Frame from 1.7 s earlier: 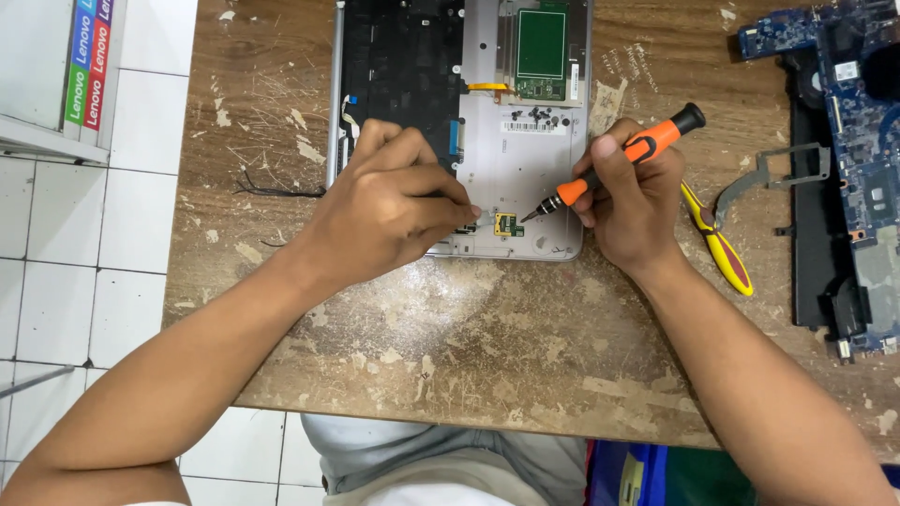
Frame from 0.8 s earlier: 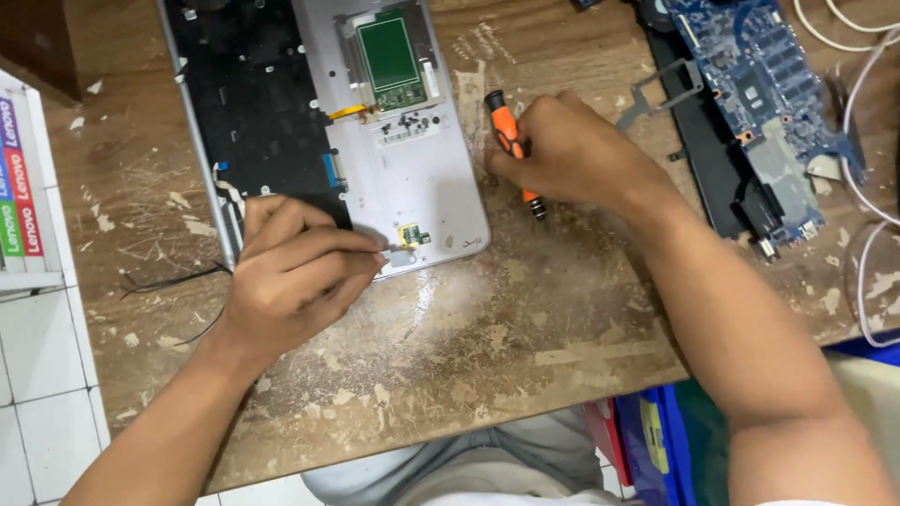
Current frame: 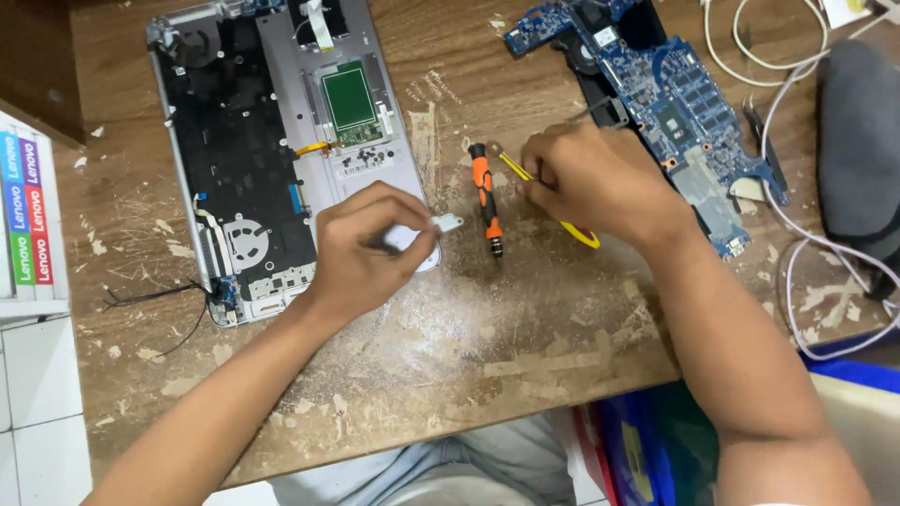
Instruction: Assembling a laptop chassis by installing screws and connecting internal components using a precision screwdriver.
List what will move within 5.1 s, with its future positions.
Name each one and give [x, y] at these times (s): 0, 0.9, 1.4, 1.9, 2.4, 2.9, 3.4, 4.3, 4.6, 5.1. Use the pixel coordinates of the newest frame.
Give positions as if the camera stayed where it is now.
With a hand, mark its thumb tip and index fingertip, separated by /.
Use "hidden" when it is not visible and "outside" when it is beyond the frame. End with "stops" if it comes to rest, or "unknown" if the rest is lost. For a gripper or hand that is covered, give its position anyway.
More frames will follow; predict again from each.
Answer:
yellow and red handled tool: [548, 197] [518, 208] [514, 200] [515, 198] [516, 193] [523, 183] [514, 192] [514, 187] [511, 198] [516, 188]
small silver metal bracket: [446, 222] [464, 218] [452, 212] [455, 210] [450, 211] [446, 200] [447, 208] [449, 210] [442, 206] [444, 198]
left hand: [437, 223]/[434, 234] [458, 227]/[452, 224] [460, 224]/[460, 207] [454, 222]/[465, 218] [459, 226]/[464, 225] [459, 213]/[470, 210] [465, 219]/[469, 226] [464, 219]/[453, 237] [461, 214]/[461, 228] [456, 209]/[470, 212]
right hand: [538, 194]/[548, 186] [485, 215]/[479, 217] [476, 225]/[473, 206] [475, 191]/[494, 205] [459, 194]/[482, 199] [482, 188]/[498, 187] [473, 199]/[493, 201] [474, 186]/[499, 195] [465, 198]/[488, 199] [477, 187]/[492, 190]

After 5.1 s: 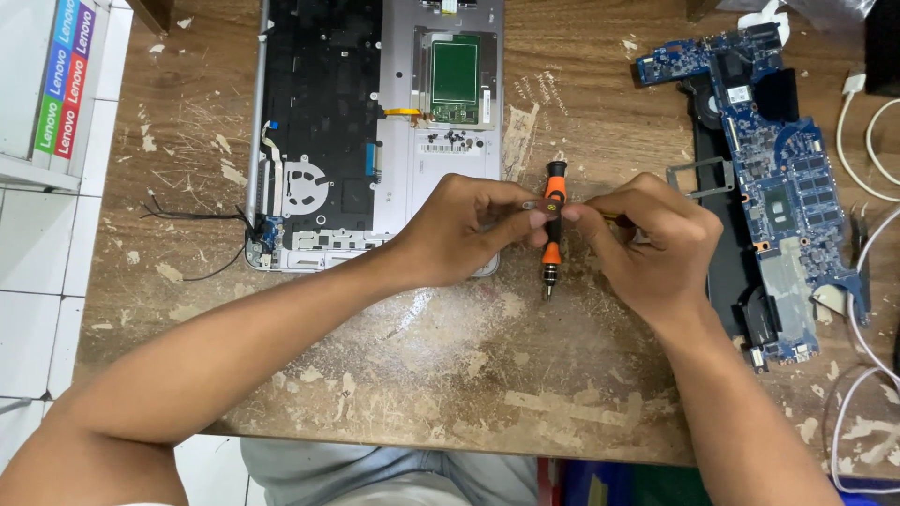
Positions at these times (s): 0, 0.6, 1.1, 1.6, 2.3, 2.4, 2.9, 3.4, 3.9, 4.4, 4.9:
small silver metal bracket: [533, 205] [537, 201] [540, 201] [543, 205] [544, 210] [541, 204] [533, 185] [544, 207] [544, 219] stops
left hand: [545, 222]/[553, 228] [530, 197]/[545, 219] [530, 203]/[548, 211] [538, 208]/[558, 212] [537, 211]/[555, 225] [532, 207]/[552, 218] [518, 179]/[540, 204] [539, 212]/[559, 215] [544, 219]/[566, 216] [544, 232]/[551, 229] [535, 234]/[534, 240]

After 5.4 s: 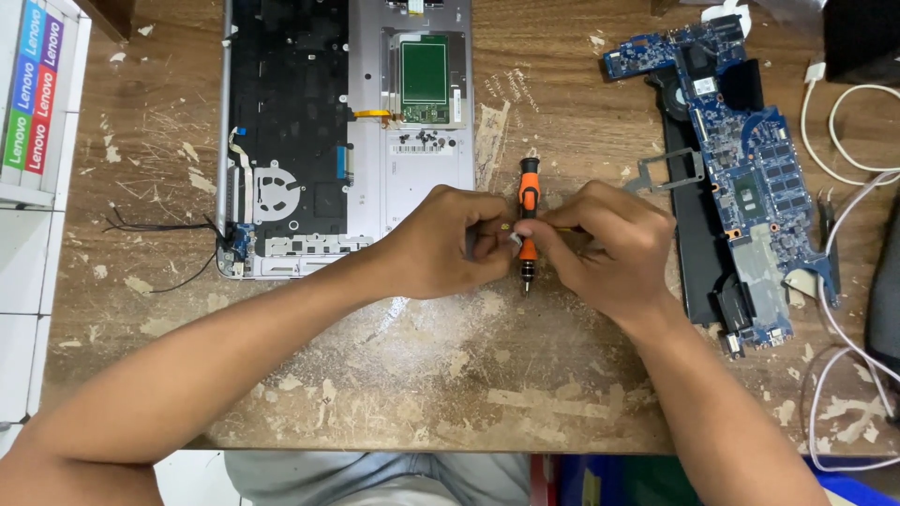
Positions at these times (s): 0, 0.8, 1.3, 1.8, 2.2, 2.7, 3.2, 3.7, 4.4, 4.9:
yellow and red handled tool: [571, 229] [558, 221] [564, 206] [569, 220] [585, 214] [579, 219] [577, 207] [577, 216] stops
small silver metal bracket: [513, 236] [510, 227] [505, 196] [509, 193] [498, 186] [504, 197] [498, 185] [502, 192] [499, 191] [493, 188]
left hand: [504, 253]/[494, 257] [501, 242]/[496, 242] [496, 194]/[502, 209] [511, 199]/[518, 226] [494, 181]/[508, 217] [492, 197]/[498, 234] [491, 184]/[515, 213] [495, 190]/[512, 227] [497, 191]/[492, 243] [489, 192]/[497, 235]
right hand: [517, 212]/[542, 223] [510, 217]/[509, 214] [513, 194]/[516, 194] [528, 199]/[527, 205] [546, 224]/[551, 192] [533, 207]/[538, 212] [527, 191]/[540, 203] [523, 190]/[537, 210] [521, 190]/[548, 218] [522, 195]/[550, 217]

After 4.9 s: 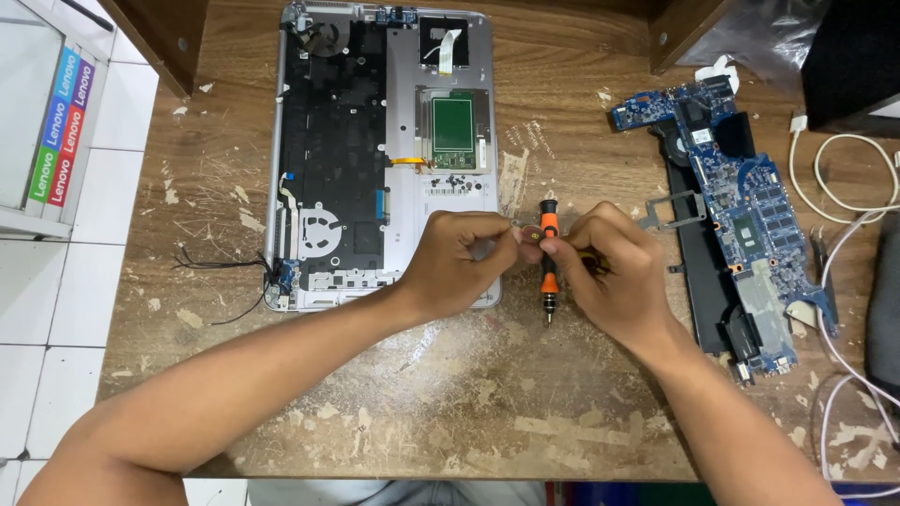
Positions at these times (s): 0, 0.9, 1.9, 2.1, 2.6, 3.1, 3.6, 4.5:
small silver metal bracket: [526, 231] [526, 228] [518, 217] [527, 230] [535, 249] [530, 238] [530, 235] [537, 239]
left hand: [523, 234]/[529, 272] [525, 228]/[534, 258] [515, 214]/[529, 247] [521, 224]/[530, 254] [534, 250]/[527, 284] [520, 244]/[523, 270] [525, 244]/[532, 270] [531, 244]/[543, 237]
right hand: [547, 235]/[572, 255] [547, 230]/[571, 255] [554, 230]/[581, 254] [550, 233]/[574, 257] [541, 237]/[565, 258] [560, 233]/[574, 251] [543, 243]/[538, 238] [546, 237]/[549, 236]

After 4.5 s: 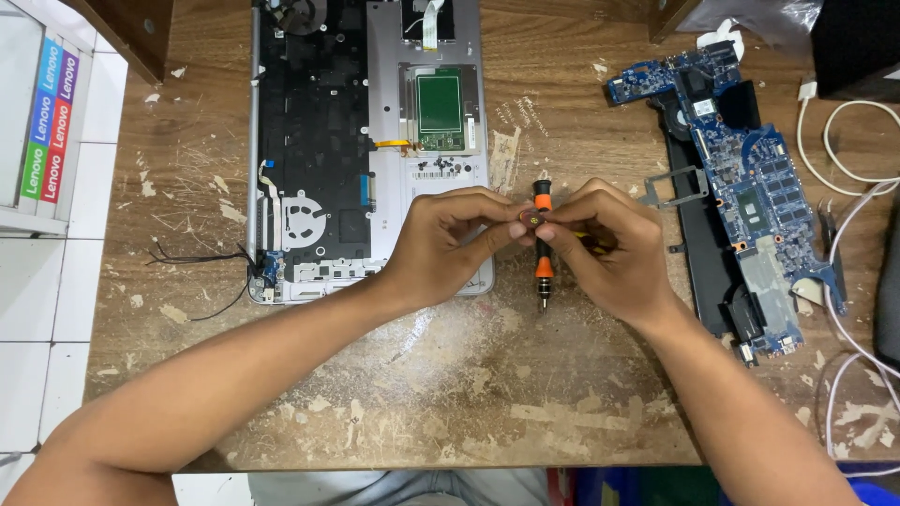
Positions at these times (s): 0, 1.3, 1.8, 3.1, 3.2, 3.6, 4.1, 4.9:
left hand: [520, 228]/[532, 220] [526, 237]/[533, 227] [525, 235]/[531, 222] [515, 223]/[523, 198] [513, 221]/[521, 196] [518, 229]/[528, 208] [522, 237]/[528, 209] [509, 258]/[524, 198]
right hand: [536, 220]/[540, 218] [545, 236]/[558, 251] [544, 232]/[562, 247] [538, 222]/[566, 237] [539, 220]/[567, 237] [539, 220]/[564, 239] [536, 222]/[559, 242] [540, 217]/[568, 237]

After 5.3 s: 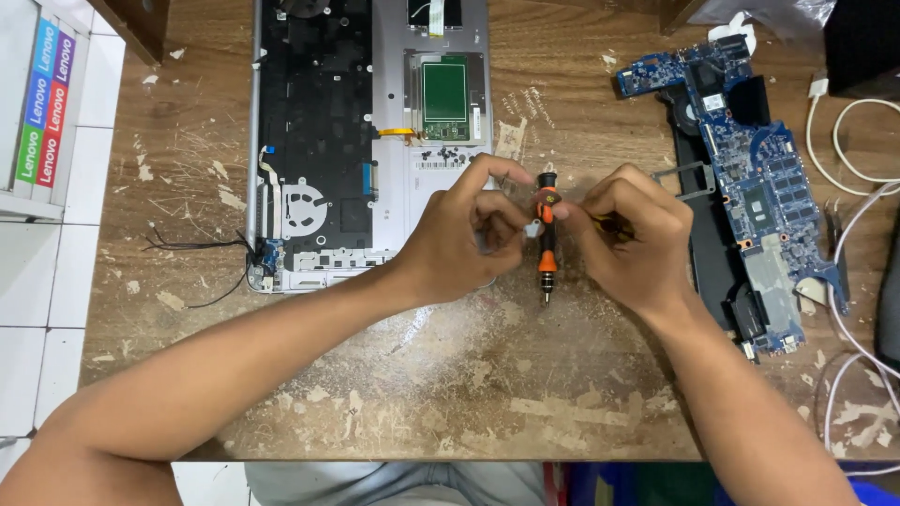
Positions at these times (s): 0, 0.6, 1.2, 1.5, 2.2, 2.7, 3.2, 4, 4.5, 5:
yellow and red handled tool: [606, 219] [595, 226] [596, 229] [607, 219] [600, 224] [594, 234] [588, 238] [588, 233] [587, 235] [592, 240]
small silver metal bracket: [533, 228] [529, 222] [528, 217] [530, 218] [531, 217] [532, 212] [524, 217] stops
left hand: [514, 246]/[528, 188] [512, 239]/[523, 186] [511, 235]/[517, 181] [511, 235]/[516, 183] [521, 230]/[521, 180] [532, 244]/[535, 174] [533, 249]/[537, 205] [521, 218]/[532, 200] [511, 208]/[517, 197] [510, 214]/[515, 207]
right hand: [560, 199]/[588, 225] [545, 215]/[573, 230] [548, 216]/[573, 235] [556, 203]/[588, 225] [551, 212]/[581, 228] [546, 224]/[573, 245] [540, 231]/[565, 249] [543, 222]/[565, 235] [542, 225]/[568, 238] [538, 235]/[564, 250]

